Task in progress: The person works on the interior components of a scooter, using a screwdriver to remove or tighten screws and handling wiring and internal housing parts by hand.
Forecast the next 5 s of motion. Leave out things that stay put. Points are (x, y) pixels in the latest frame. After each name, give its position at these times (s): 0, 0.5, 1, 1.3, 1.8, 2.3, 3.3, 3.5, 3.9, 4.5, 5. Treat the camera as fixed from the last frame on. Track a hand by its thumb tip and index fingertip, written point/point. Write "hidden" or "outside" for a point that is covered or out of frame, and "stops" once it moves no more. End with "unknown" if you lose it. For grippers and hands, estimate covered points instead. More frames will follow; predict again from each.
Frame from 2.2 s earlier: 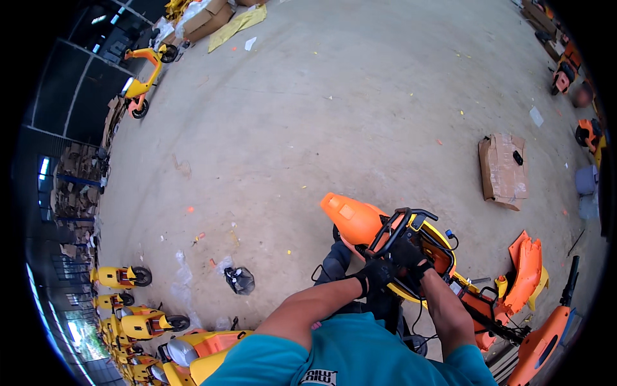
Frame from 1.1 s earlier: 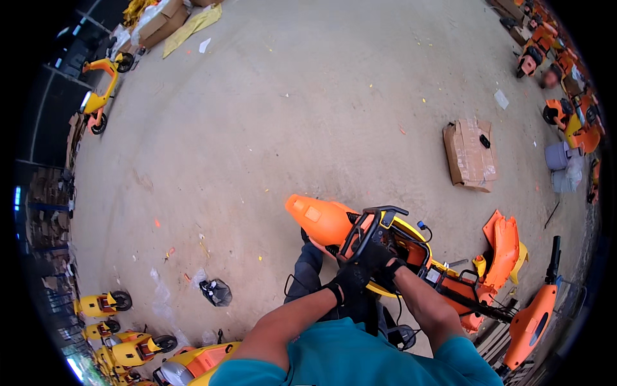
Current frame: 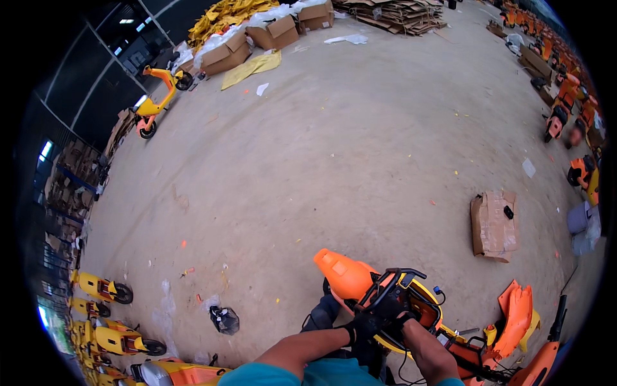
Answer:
metal screwdriver: hidden hidden (397, 311) (406, 324) (385, 349) (358, 336) (363, 323) (363, 324) (370, 327) (370, 328) (366, 331)
left hand: (379, 316)/(386, 314) (372, 321)/(372, 316) (363, 325)/(369, 320) (365, 327)/(378, 315) (369, 318)/(376, 318) (378, 306)/(378, 310) (379, 308)/(380, 311) (378, 307)/(379, 310) (368, 314)/(377, 314) (370, 317)/(373, 317) (365, 314)/(367, 313)
right hand: (378, 305)/(379, 301) (373, 309)/(375, 306) (403, 304)/(396, 305) (412, 324)/(404, 322) (387, 349)/(388, 340) (352, 341)/(360, 334) (353, 329)/(359, 323) (357, 329)/(360, 323) (363, 329)/(368, 327) (368, 335)/(368, 332) (368, 336)/(365, 335)

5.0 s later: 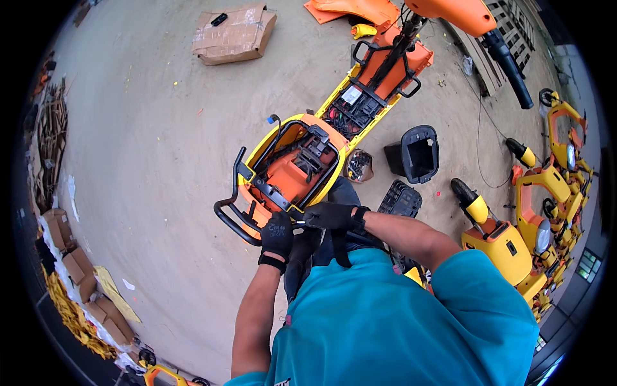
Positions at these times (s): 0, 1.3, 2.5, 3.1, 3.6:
metal screwdriver: (303, 223) (268, 190) (297, 195) (297, 201) (296, 201)
left hand: (285, 222)/(284, 219) (299, 214)/(295, 218) (291, 221)/(287, 218) (288, 225)/(285, 222) (286, 227)/(279, 215)
right hand: (308, 221)/(310, 221) (254, 178)/(258, 181) (304, 171)/(302, 176) (305, 178)/(303, 181) (305, 177)/(303, 180)

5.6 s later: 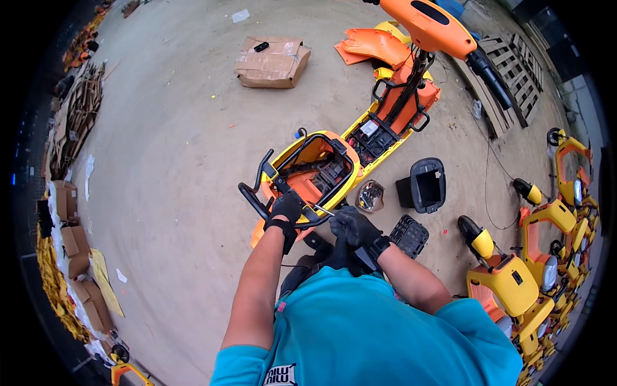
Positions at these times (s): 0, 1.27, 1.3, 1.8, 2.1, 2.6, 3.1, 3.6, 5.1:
metal screwdriver: (325, 211) (305, 231) (304, 232) (318, 217) (316, 204) (286, 207) (285, 209) (333, 154) (394, 176)
left hand: (298, 204)/(297, 201) (299, 203)/(294, 197) (299, 203)/(295, 198) (299, 204)/(298, 202) (300, 215)/(301, 209) (313, 219)/(306, 219) (306, 218)/(300, 214) (306, 214)/(301, 204) (307, 218)/(304, 221)
right hand: (338, 217)/(333, 217) (311, 245)/(304, 243) (310, 245)/(303, 243) (331, 215)/(327, 217) (331, 191)/(327, 195) (272, 202)/(277, 201) (270, 204)/(275, 203) (326, 139)/(327, 145) (387, 164)/(388, 170)

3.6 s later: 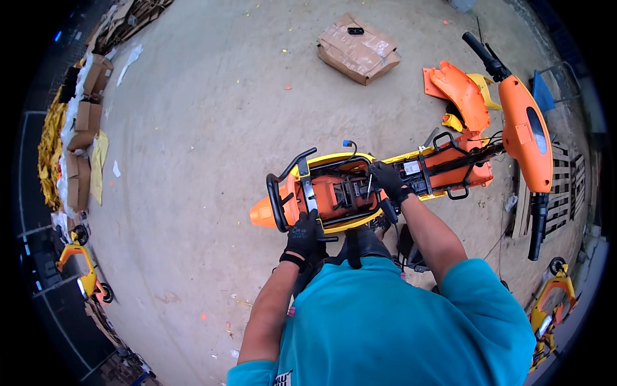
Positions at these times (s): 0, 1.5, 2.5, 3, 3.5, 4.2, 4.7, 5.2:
metal screwdriver: (369, 184) (408, 229) (496, 161) (524, 247) (543, 238) hidden hidden hidden
left hand: (315, 227)/(315, 215) (313, 228)/(309, 228) (315, 224)/(309, 217) (315, 222)/(308, 218) (309, 218)/(313, 204) (312, 215)/(307, 213) (312, 216)/(306, 218) (306, 216)/(300, 217)
right hand: (370, 167)/(368, 173) (408, 216)/(406, 221) (497, 173)/(495, 165) (549, 253)/(537, 236) (546, 250)/(549, 242) (547, 225)/(546, 226) stops

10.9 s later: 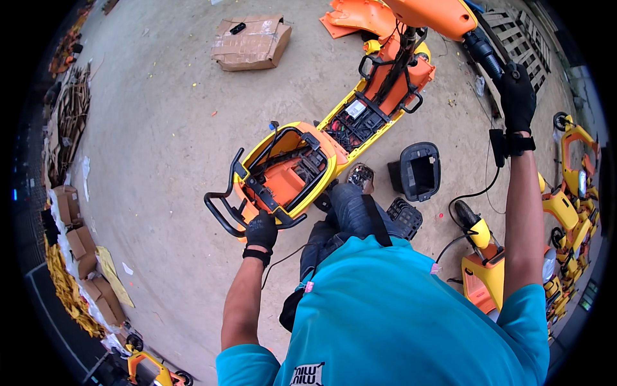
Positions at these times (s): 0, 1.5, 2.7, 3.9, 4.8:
left hand: (274, 216)/(267, 216) (274, 216)/(268, 217) (281, 225)/(274, 227) (270, 216)/(275, 209) (274, 212)/(272, 211)

